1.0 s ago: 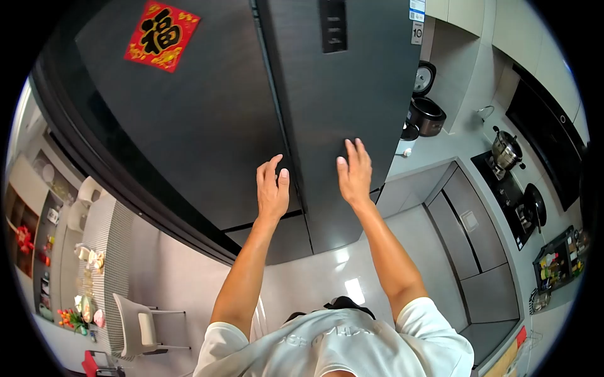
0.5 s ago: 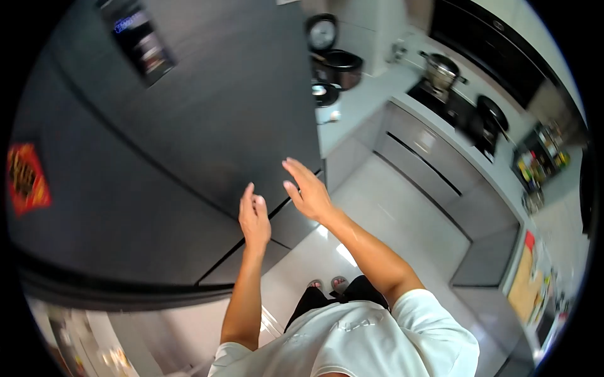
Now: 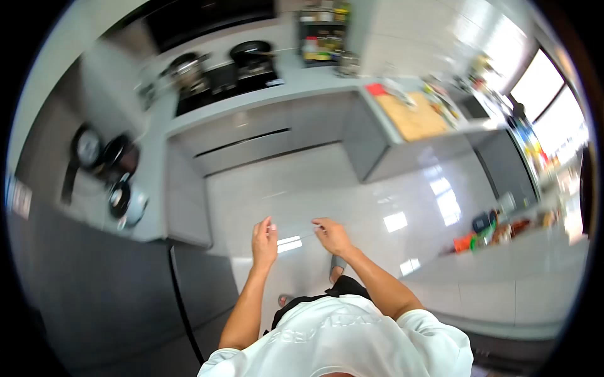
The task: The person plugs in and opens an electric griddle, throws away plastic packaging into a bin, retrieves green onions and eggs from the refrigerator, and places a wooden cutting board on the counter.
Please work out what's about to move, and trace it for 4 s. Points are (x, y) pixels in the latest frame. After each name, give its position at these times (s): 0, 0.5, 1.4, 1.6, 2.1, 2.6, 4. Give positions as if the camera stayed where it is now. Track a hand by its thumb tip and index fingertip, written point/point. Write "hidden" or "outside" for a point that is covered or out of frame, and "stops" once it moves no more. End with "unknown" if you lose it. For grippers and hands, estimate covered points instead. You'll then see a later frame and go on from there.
green onions in a long white plastic package: (445, 104) (445, 104) (445, 104) (445, 104) (448, 106) (451, 102) (357, 140)
left hand: (274, 226)/(271, 218) (427, 165)/(424, 160) (472, 123)/(472, 121) (464, 117)/(463, 115) (453, 110)/(449, 108) (453, 102)/(451, 104) (369, 140)/(360, 142)
right hand: (319, 229)/(316, 221) (439, 181)/(438, 177) (481, 145)/(480, 144) (477, 130)/(476, 129) (457, 117)/(457, 115) (465, 110)/(463, 109) (385, 127)/(382, 126)

